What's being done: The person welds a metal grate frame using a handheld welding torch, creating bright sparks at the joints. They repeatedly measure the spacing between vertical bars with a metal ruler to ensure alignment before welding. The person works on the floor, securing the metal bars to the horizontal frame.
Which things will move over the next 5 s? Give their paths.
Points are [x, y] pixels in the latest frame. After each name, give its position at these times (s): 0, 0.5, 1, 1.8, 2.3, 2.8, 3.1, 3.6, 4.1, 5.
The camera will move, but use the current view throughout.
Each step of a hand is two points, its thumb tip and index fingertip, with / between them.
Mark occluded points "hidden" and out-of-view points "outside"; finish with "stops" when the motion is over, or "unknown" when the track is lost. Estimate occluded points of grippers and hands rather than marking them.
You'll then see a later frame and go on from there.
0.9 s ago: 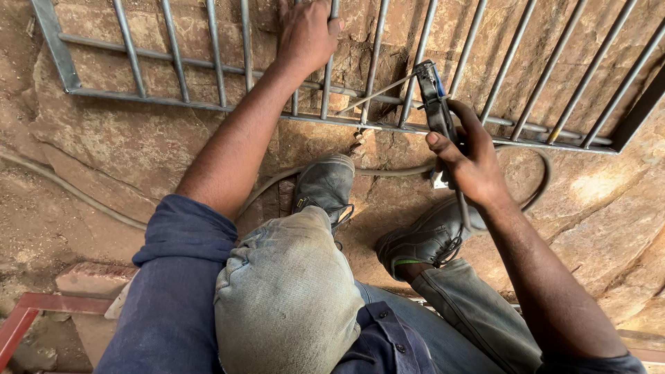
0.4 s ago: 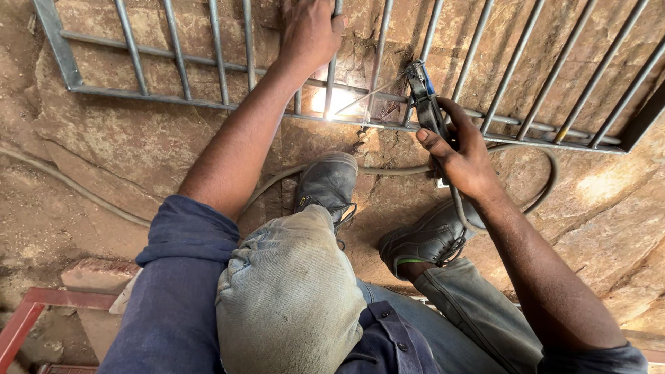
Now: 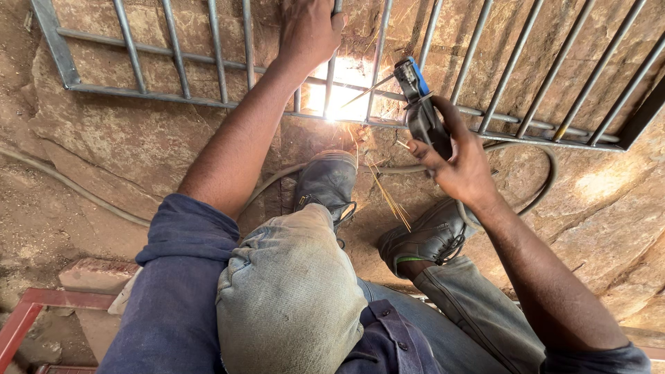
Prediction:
black and blue welding electrode holder: [421, 106] [414, 108] [417, 98] [637, 159] [565, 209] [624, 178] [624, 120] [435, 95] [419, 92] [414, 90]
left hand: [342, 18]/[334, 0] [342, 17]/outside [341, 16]/outside [340, 18]/[329, 18] [336, 22]/[325, 20] [336, 21]/[325, 6] [336, 22]/[326, 6] [342, 22]/[328, 5] stops
right hand: [411, 144]/[437, 98] [402, 155]/[430, 99] [407, 131]/[429, 88] outside/[661, 138] [593, 236]/[567, 216] outside/[646, 159] [641, 109]/[624, 89] [431, 128]/[450, 81] [413, 123]/[434, 83] [407, 126]/[425, 80]

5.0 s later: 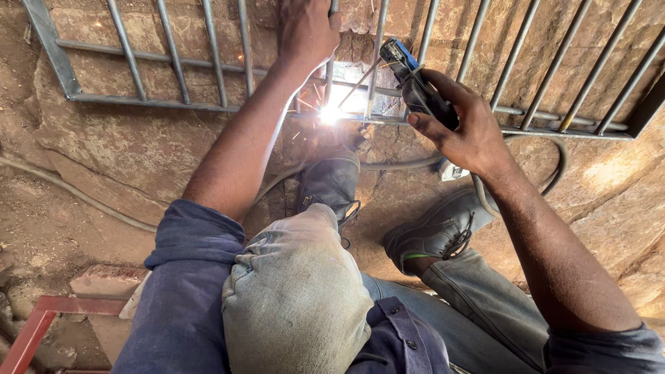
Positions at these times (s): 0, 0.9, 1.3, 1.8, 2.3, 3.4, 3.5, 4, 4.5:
black and blue welding electrode holder: [416, 85] [630, 171] [568, 185] [577, 186] stops
white and blue tape measure: [452, 169] [452, 169] [452, 169] [452, 169] [433, 180] [363, 54] [368, 45] [378, 44] [350, 42]
left hand: [341, 18]/[330, 2] [337, 16]/outside [337, 16]/outside [339, 18]/outside [340, 120]/[335, 108] [159, 38]/[148, 29] [198, 17]/[193, 10] outside [287, 16]/[297, 33]
right hand: [410, 122]/[427, 74] outside [599, 205]/[574, 189] [483, 165]/[468, 149] [438, 188]/[425, 162] [405, 99]/[400, 42] [409, 69]/[403, 25] [408, 63]/[391, 37] [375, 55]/[354, 29]

